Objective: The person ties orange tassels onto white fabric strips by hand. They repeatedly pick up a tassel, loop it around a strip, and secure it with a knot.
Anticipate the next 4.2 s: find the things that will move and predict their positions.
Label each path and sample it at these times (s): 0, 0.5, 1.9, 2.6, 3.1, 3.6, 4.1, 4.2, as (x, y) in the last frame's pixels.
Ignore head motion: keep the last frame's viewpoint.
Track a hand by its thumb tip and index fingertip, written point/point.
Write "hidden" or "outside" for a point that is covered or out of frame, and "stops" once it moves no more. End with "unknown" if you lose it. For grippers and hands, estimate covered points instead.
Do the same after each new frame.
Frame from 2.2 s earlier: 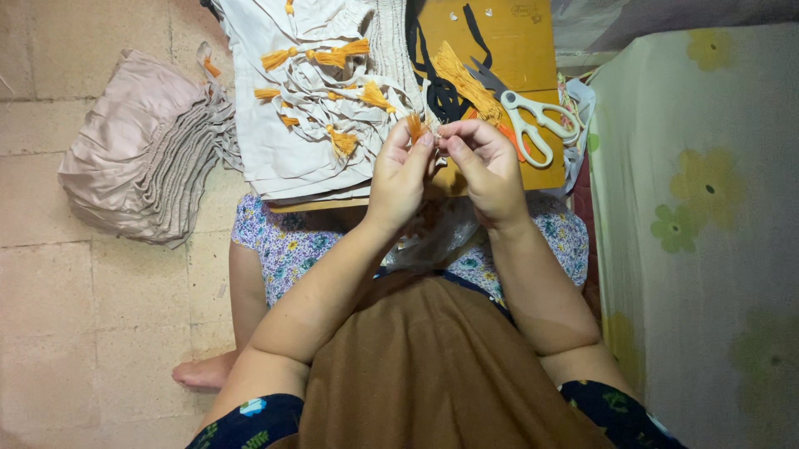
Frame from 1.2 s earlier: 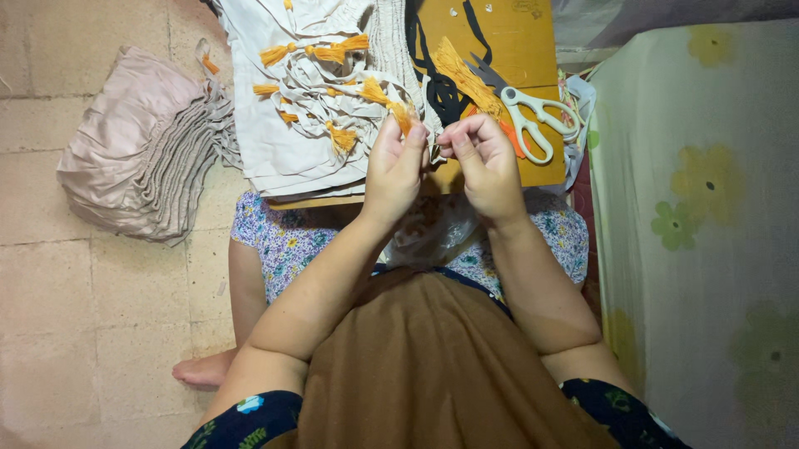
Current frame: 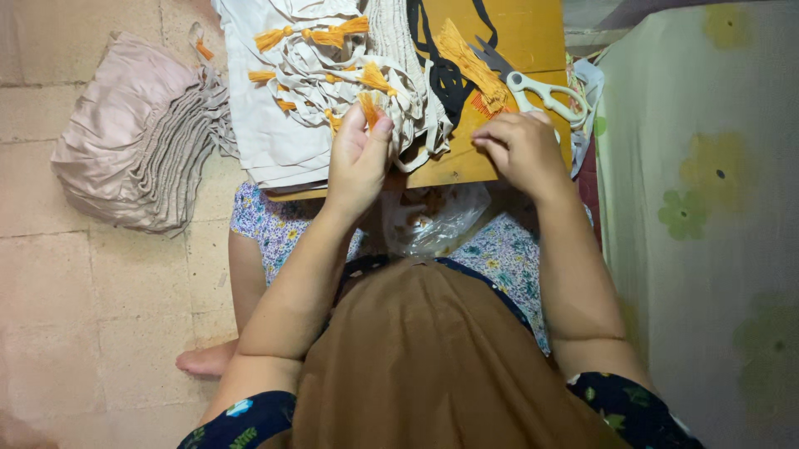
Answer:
orange tassel: (370, 111) (403, 116) (442, 153) (440, 154) (436, 148) (443, 140) (438, 132) (436, 128)
left hand: (386, 119)/(388, 119) (419, 124)/(420, 129) (433, 132)/(446, 147) (443, 160)/(447, 178) (432, 148)/(439, 167) (429, 156)/(441, 174) (439, 135)/(464, 128) (435, 131)/(466, 125)
right hand: (474, 140)/(476, 139) (479, 134)/(468, 101) (447, 124)/(434, 127) (438, 156)/(433, 131) (430, 148)/(430, 131) (453, 131)/(448, 122) (442, 132)/(436, 122) (438, 128)/(432, 116)

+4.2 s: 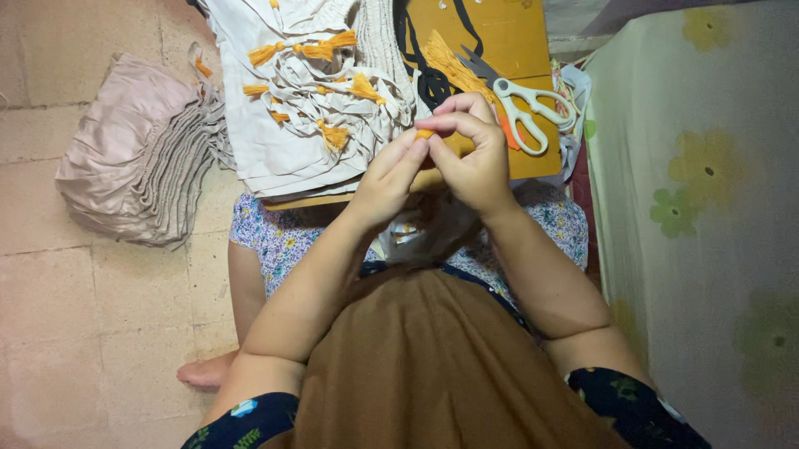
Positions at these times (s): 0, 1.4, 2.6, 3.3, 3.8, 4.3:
orange tassel: (424, 135) (424, 149) (494, 130) (434, 143) (431, 154) (433, 157)
white fabric strip: hidden (420, 127) (426, 83) (434, 152) (436, 163) (438, 165)
left hand: (423, 137)/(453, 131) (418, 149)/(433, 165) (419, 81)/(420, 87) (433, 159)/(437, 156) (430, 162)/(427, 165) (429, 161)/(425, 169)
right hand: (426, 135)/(420, 123) (451, 148)/(435, 122) (508, 127)/(505, 128) (440, 135)/(436, 131) (431, 151)/(427, 146) (467, 139)/(430, 150)

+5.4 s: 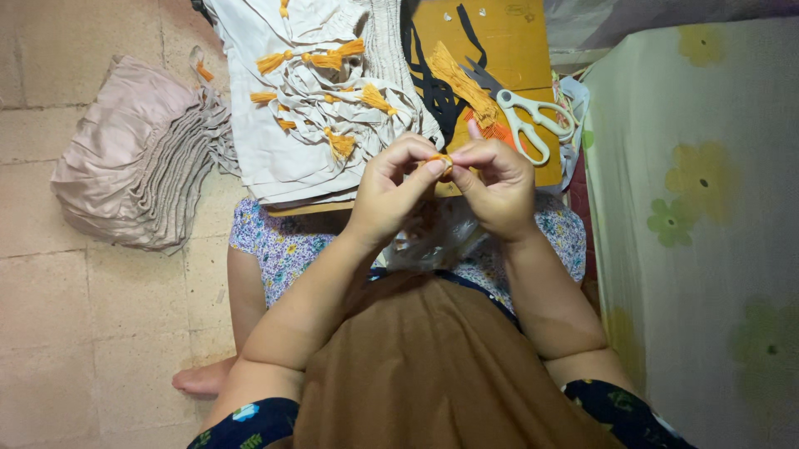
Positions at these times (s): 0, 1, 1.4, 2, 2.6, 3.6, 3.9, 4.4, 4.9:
orange tassel: (439, 160) (436, 174) (432, 175) (441, 167) (405, 157) (403, 125) (440, 126) (435, 127) (408, 127)
white fabric strip: (444, 166) (446, 178) (437, 182) (432, 151) (425, 158) (423, 137) (437, 135) (434, 139) (428, 145)
thin orange thread: hidden hidden hidden hidden (471, 152) (447, 120) (454, 121) (453, 125) (431, 146)
left hand: (441, 163)/(442, 168) (439, 179)/(440, 181) (427, 191)/(445, 163) (434, 172)/(440, 183) (411, 158)/(412, 167) (408, 125)/(412, 138) (438, 130)/(439, 141) (433, 129)/(434, 138) (412, 126)/(416, 137)
right hand: (449, 169)/(454, 161) (446, 181)/(441, 163) (450, 169)/(444, 168) (451, 176)/(441, 132) (474, 152)/(473, 149) (470, 119)/(470, 124) (470, 118)/(468, 124) (477, 119)/(465, 113) (464, 156)/(440, 152)

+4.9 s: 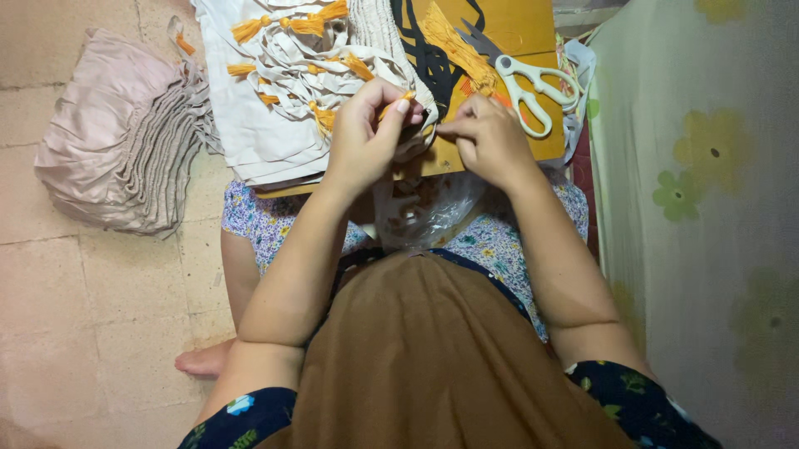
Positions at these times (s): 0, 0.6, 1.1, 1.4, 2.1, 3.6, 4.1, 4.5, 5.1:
orange tassel: (399, 102) (410, 117) (423, 121) (433, 131) (435, 134) (422, 129) (435, 139) (434, 125) (426, 122)
white fabric strip: (421, 122) (424, 131) (423, 138) (429, 126) (431, 127) (416, 145) (430, 132) (427, 133) (422, 134)
thin orange thread: (426, 122) (428, 110) (431, 126) (434, 126) hidden (427, 142) hidden hidden hidden
left hand: (403, 101)/(409, 113) (414, 117)/(417, 130) (420, 123)/(416, 137) (431, 135)/(429, 146) (428, 135)/(431, 145) (417, 130)/(421, 141) (430, 142)/(428, 147) (424, 136)/(424, 141) (421, 122)/(422, 132)
right hand: (462, 132)/(436, 128) (431, 142)/(434, 100) (443, 121)/(436, 129) (437, 109)/(433, 116) (432, 128)/(431, 127) (432, 144)/(430, 155) (435, 156)/(433, 163) (425, 154)/(422, 151) (427, 133)/(428, 124)

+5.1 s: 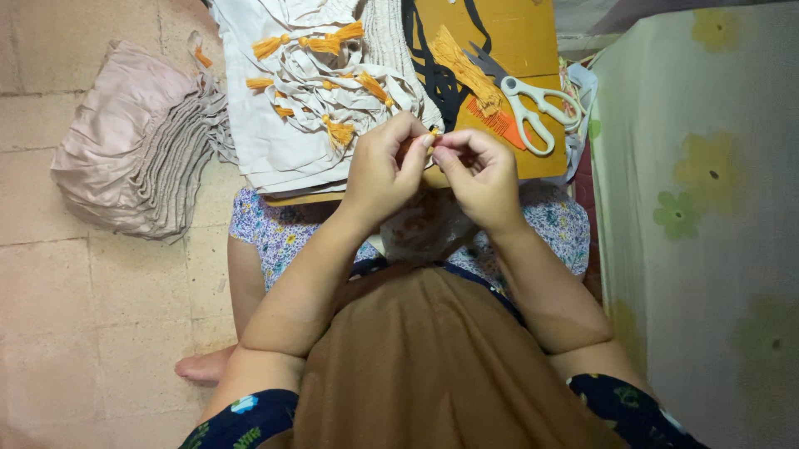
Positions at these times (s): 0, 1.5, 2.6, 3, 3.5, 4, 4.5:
orange tassel: (433, 136) (435, 139) (435, 139) (430, 147) (436, 152) (442, 157) (440, 166)
white fabric strip: (429, 147) (423, 166) (425, 155) (419, 168) (433, 160) (439, 147) hidden
left hand: (429, 136)/(430, 145) (425, 131)/(441, 145) (432, 149)/(429, 149) (421, 143)/(421, 153) (434, 133)/(441, 132) (443, 155)/(444, 155) (442, 158)/(436, 162)
right hand: (434, 147)/(435, 138) (441, 127)/(442, 132) (446, 128)/(443, 133) (438, 137)/(435, 139) (445, 135)/(443, 135) (450, 144)/(449, 138) (442, 163)/(448, 161)

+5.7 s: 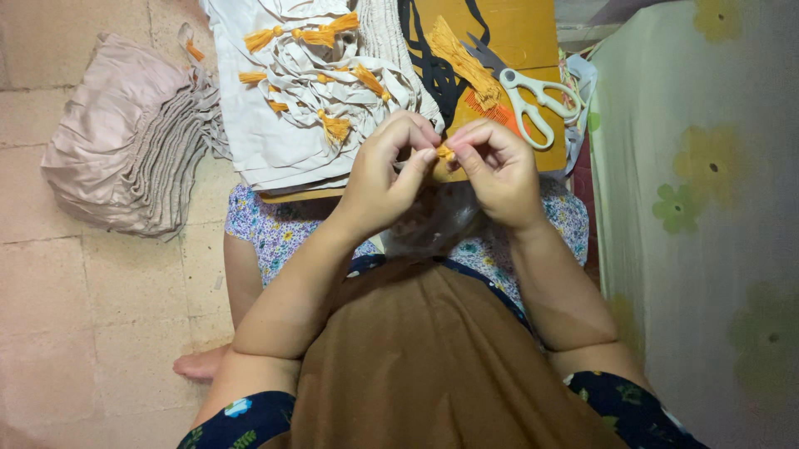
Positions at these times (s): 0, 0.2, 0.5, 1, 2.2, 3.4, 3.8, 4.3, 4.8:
orange tassel: (444, 152) (444, 152) (438, 160) (426, 166) (424, 166) (429, 158) (430, 155) (430, 166) (430, 170)
white fabric strip: (442, 140) (440, 140) (439, 142) (432, 140) (426, 146) (432, 141) stops
left hand: (436, 146)/(429, 156) (427, 142)/(423, 154) (424, 140)/(423, 153) (422, 154)/(429, 155) (421, 156)/(424, 160) (426, 155)/(425, 162) (423, 153)/(423, 162) (430, 157)/(427, 163) (429, 160)/(430, 167)
right hand: (457, 142)/(452, 147) (454, 142)/(453, 144) (456, 142)/(456, 153) (434, 167)/(437, 165) (420, 163)/(429, 159) (433, 160)/(439, 157) (432, 160)/(440, 161) (439, 162)/(443, 168) (437, 161)/(434, 162)

